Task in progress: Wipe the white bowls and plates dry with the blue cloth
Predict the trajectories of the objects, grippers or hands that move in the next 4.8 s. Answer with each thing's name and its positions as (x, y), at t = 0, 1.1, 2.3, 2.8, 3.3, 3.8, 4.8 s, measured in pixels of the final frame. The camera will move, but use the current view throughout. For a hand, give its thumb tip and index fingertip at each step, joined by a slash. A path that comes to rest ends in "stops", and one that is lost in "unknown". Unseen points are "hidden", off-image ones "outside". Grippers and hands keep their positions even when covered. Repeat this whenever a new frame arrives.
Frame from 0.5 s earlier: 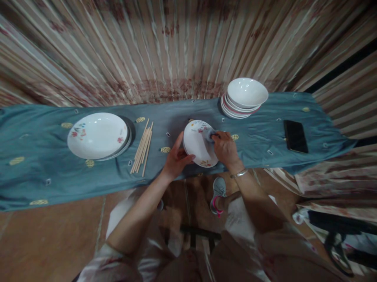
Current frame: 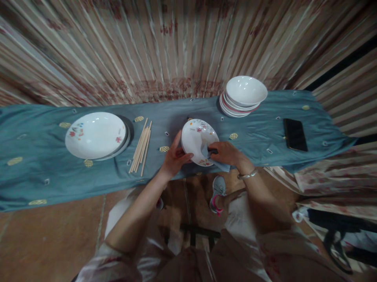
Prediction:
blue cloth: (211, 156) (188, 142) (205, 157) (200, 159) (195, 154) (189, 137) (209, 136)
right hand: (212, 155)/(208, 156) (192, 147)/(185, 143) (203, 150)/(209, 154) (194, 157)/(205, 160) (192, 152)/(195, 156) (189, 138)/(186, 134) (212, 131)/(212, 132)

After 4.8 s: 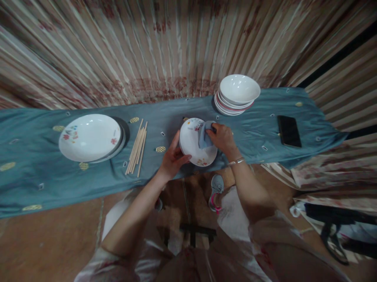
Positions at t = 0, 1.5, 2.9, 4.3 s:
blue cloth: (205, 135) (192, 166) (195, 128) (183, 144)
left hand: (194, 156)/(178, 132) (183, 146)/(177, 133) (193, 158)/(174, 136) (196, 160)/(175, 137)
right hand: (207, 130)/(208, 131) (186, 161)/(193, 159) (198, 131)/(195, 126) (188, 147)/(181, 139)

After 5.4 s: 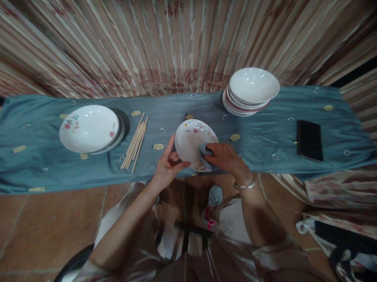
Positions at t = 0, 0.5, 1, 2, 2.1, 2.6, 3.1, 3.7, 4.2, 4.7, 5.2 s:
white bowl with flower pattern: (197, 146) (197, 145) (198, 145) (198, 145) (197, 145) (198, 144) (197, 142) (199, 139) (196, 138) (185, 130) (187, 139)
blue cloth: (205, 152) (198, 163) (190, 159) (206, 144) (206, 145) (203, 161) (195, 162) (199, 150) (200, 145) (226, 121) (185, 126)
left hand: (191, 163)/(173, 134) (191, 164)/(175, 134) (191, 164)/(175, 134) (193, 162)/(174, 133) (193, 162)/(174, 133) (191, 159)/(173, 132) (187, 154)/(171, 134) (184, 151)/(171, 129) (190, 154)/(186, 151) (178, 143)/(172, 144) (180, 147)/(177, 146)
right hand: (207, 155)/(207, 155) (195, 164)/(201, 166) (188, 158)/(190, 159) (207, 145)/(203, 144) (208, 147)/(205, 145) (203, 161)/(204, 163) (195, 166)/(196, 166) (202, 158)/(200, 158) (200, 149)/(197, 147) (222, 133)/(222, 111) (185, 137)/(182, 116)

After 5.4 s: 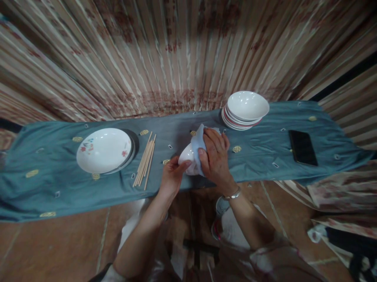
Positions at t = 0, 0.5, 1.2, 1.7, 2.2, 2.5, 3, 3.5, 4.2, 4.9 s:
white bowl with flower pattern: (197, 154) (196, 152) (195, 150) (199, 149) (196, 151) (193, 152) (192, 151) (191, 151) stops
blue cloth: (199, 146) (216, 144) (218, 147) (222, 141) (216, 141) (210, 142) (213, 145) (214, 150) (213, 146) (213, 143)
left hand: (192, 161)/(187, 162) (187, 159)/(185, 157) (185, 158)/(185, 156) (189, 161)/(185, 154) (178, 153)/(178, 148) (174, 151)/(176, 154) (174, 152)/(172, 157) (171, 152)/(169, 155) (171, 154)/(170, 154) (173, 153)/(172, 149)
right hand: (202, 150)/(198, 134) (219, 141)/(213, 131) (221, 140)/(213, 137) (226, 134)/(217, 135) (219, 138)/(212, 131) (213, 142)/(208, 129) (216, 144)/(211, 132) (216, 148)/(210, 140) (211, 148)/(211, 137) (208, 149)/(214, 133)

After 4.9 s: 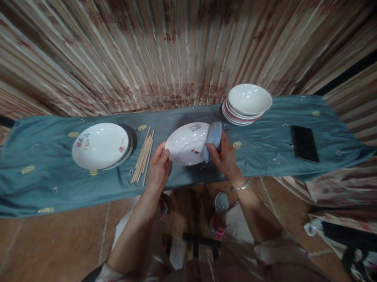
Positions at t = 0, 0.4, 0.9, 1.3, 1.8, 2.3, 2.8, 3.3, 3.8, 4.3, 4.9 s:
white bowl with flower pattern: (189, 144) (185, 146) (185, 147) (184, 145) (183, 145) (185, 143) (190, 141) (186, 144) (182, 143) (181, 142) (177, 146)
blue cloth: (213, 139) (206, 140) (207, 141) (205, 145) (203, 147) (208, 140) (213, 136) (207, 135) (204, 138) (202, 142) (198, 147)
left hand: (171, 149)/(171, 144) (162, 143)/(164, 142) (164, 145)/(164, 149) (163, 146)/(162, 149) (160, 146)/(160, 149) (164, 147)/(165, 143) (166, 146)/(169, 147) (164, 143)/(167, 145) (162, 143)/(165, 147) (161, 143)/(161, 146) (160, 144)/(159, 147)
right hand: (208, 145)/(213, 128) (203, 149)/(206, 130) (204, 147)/(206, 130) (202, 147)/(203, 135) (202, 148)/(202, 139) (205, 141)/(206, 132) (207, 142)/(212, 125) (203, 144)/(205, 125) (201, 143)/(202, 126) (199, 143)/(198, 132) (196, 146)/(195, 138)

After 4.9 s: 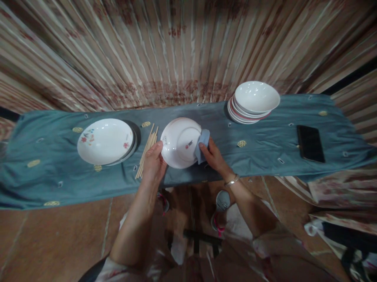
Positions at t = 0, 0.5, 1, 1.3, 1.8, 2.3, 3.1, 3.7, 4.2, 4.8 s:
white bowl with flower pattern: (182, 143) (178, 144) (175, 143) (173, 141) (172, 139) (175, 138) (184, 136) (188, 140) stops
blue cloth: (203, 144) (199, 146) (194, 153) (190, 157) (180, 160) (176, 155) (179, 142) (191, 132) (207, 130) (204, 138)
left hand: (165, 140)/(164, 144) (160, 138)/(161, 139) (155, 136)/(157, 135) (152, 136)/(154, 134) (152, 135)/(154, 135) (159, 133)/(161, 132) (175, 141)/(178, 137) (182, 146)/(186, 140) (181, 149)/(187, 143) (179, 145)/(182, 141)

